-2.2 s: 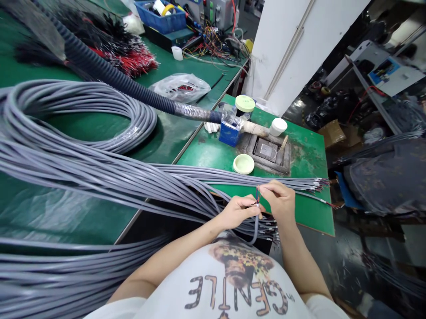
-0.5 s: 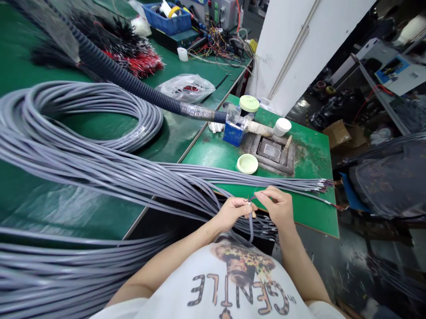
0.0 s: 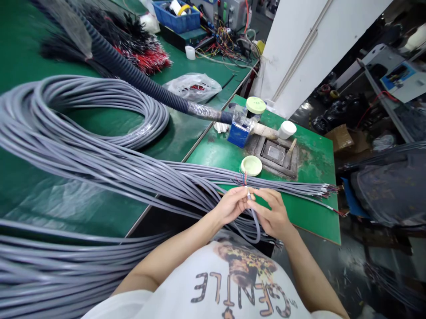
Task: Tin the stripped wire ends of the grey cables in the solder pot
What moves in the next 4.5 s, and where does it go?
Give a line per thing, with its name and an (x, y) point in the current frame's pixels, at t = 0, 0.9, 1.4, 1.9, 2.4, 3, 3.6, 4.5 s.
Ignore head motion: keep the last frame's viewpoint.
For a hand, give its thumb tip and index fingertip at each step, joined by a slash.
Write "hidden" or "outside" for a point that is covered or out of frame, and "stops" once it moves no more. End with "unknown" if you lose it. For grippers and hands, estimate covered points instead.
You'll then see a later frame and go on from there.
grey cable with stripped wire ends: (257, 225) (274, 186) (272, 186) (277, 177) (267, 166) (263, 166) (289, 219) (269, 239)
left hand: (248, 189)/(253, 194) (227, 178)/(230, 174) (227, 179)/(231, 174) (223, 175)/(227, 171) (224, 175)/(228, 171) (226, 176)/(229, 173) (249, 193)/(253, 187) (255, 207)/(258, 205)
right hand: (258, 210)/(249, 204) (267, 151)/(263, 151) (264, 150)/(262, 151) (285, 142)/(283, 142) (290, 140)/(288, 141) (288, 141)/(285, 143) (277, 202)/(275, 194) (269, 232)/(257, 229)

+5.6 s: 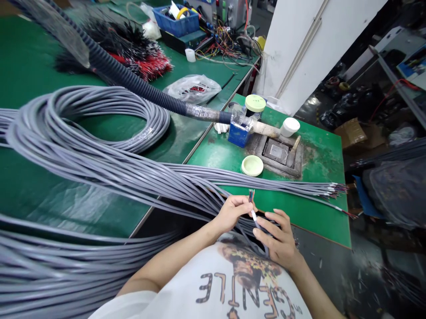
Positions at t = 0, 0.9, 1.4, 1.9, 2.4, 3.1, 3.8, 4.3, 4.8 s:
grey cable with stripped wire ends: (264, 241) (264, 232) (264, 227) (263, 224) (262, 222) (264, 229) (266, 204) (267, 201) (273, 195)
left hand: (254, 206)/(253, 214) (255, 208)/(255, 203) (249, 202)/(248, 200) (252, 199)/(251, 197) (253, 199)/(251, 196) (257, 201)/(253, 202) (241, 192)/(244, 190) stops
right hand: (269, 236)/(254, 233) (261, 217)/(258, 219) (260, 213)/(257, 216) (258, 212)/(257, 216) (258, 209)/(253, 207) (259, 200)/(256, 201) (258, 159)/(259, 165) (263, 157)/(264, 162) (287, 152)/(287, 154)

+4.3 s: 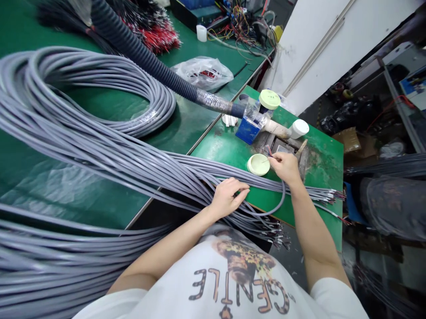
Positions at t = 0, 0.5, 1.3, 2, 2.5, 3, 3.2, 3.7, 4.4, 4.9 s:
grey cable with stripped wire ends: (279, 206) (278, 197) (281, 197) (307, 229) (291, 269) (291, 269) (291, 269) hidden hidden hidden
grey cable with stripped wire ends: (321, 207) (321, 207) (321, 207) (321, 207) (321, 207) (322, 226) (321, 219) (285, 240) (284, 231) (280, 226)
left hand: (247, 192)/(250, 190) (247, 190)/(250, 188) (247, 190)/(250, 188) (259, 196)/(262, 193) (286, 201)/(287, 196) (297, 224)/(295, 222) (289, 221)/(288, 215) (279, 209)/(275, 212) (269, 197)/(272, 192) (271, 190)/(268, 186)
right hand: (271, 158)/(271, 163) (294, 155)/(293, 157) (295, 154)/(294, 158) (333, 211)/(326, 216) (280, 247)/(278, 258) (347, 227)/(337, 212) (308, 225)/(298, 215) (274, 225)/(265, 230) (273, 211)/(267, 221) (270, 211)/(263, 216)

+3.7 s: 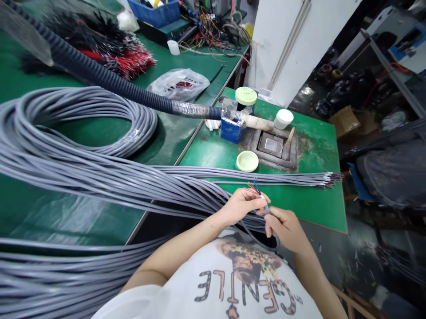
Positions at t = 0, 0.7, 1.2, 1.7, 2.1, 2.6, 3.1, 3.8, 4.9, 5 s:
grey cable with stripped wire ends: (273, 229) (273, 220) (269, 217) (269, 216) (268, 215) (268, 214) (273, 220) (281, 227) (279, 205) (278, 203)
left hand: (266, 200)/(265, 204) (255, 190)/(258, 185) (256, 183)/(255, 180) (258, 182)/(255, 183) (255, 184)/(253, 183) (256, 181)/(255, 179) (255, 185)/(254, 184) (261, 199)/(266, 195) (255, 186)/(253, 182) (249, 189)/(250, 185)
right hand: (265, 217)/(259, 223) (262, 204)/(260, 214) (260, 203)/(256, 210) (260, 203)/(256, 211) (258, 200)/(255, 210) (256, 199)/(257, 210) (260, 195)/(252, 201) (264, 190)/(263, 205) (260, 161)/(259, 167) (257, 157)/(257, 163)

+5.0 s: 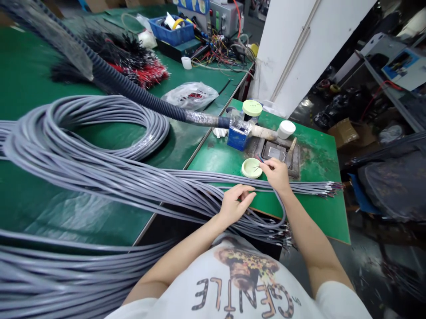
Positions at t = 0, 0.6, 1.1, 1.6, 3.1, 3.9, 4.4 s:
grey cable with stripped wire ends: (282, 208) (281, 206) (289, 199) (287, 199) (291, 197) (291, 199) (278, 214)
left hand: (254, 194)/(255, 191) (251, 198)/(252, 196) (251, 199)/(252, 196) (251, 199)/(252, 196) (251, 198)/(252, 196) (251, 198)/(254, 196) (262, 180)/(261, 179)
right hand: (261, 164)/(261, 169) (253, 162)/(256, 169) (283, 151)/(282, 155) (282, 152)/(281, 155) (283, 150)/(283, 154) (282, 155)/(279, 159) (266, 183)/(261, 187)

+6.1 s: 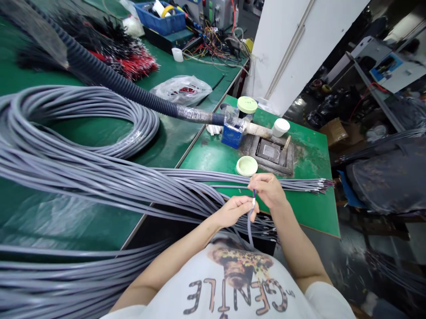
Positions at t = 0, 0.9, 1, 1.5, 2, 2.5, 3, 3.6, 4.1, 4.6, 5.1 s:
grey cable with stripped wire ends: (249, 227) (249, 219) (248, 216) (294, 201) (280, 195) (282, 196) (285, 174) (286, 176) (269, 221) (276, 229) (275, 231)
left hand: (254, 202)/(257, 213) (241, 189)/(247, 194) (239, 186)/(246, 190) (234, 186)/(238, 179) (228, 187)/(233, 181) (227, 186)/(231, 181) (226, 186)/(231, 180) (227, 185)/(232, 179) (259, 193)/(265, 192) (267, 208)/(271, 211) (266, 207)/(267, 214)
right hand: (251, 183)/(253, 186) (253, 182)/(251, 179) (255, 187)/(252, 180) (267, 168)/(262, 162) (258, 154)/(255, 153) (260, 150)/(258, 149) (280, 139)/(278, 138) (279, 142)/(277, 140) (269, 216)/(260, 212) (273, 228)/(268, 222) (271, 225)/(267, 222)

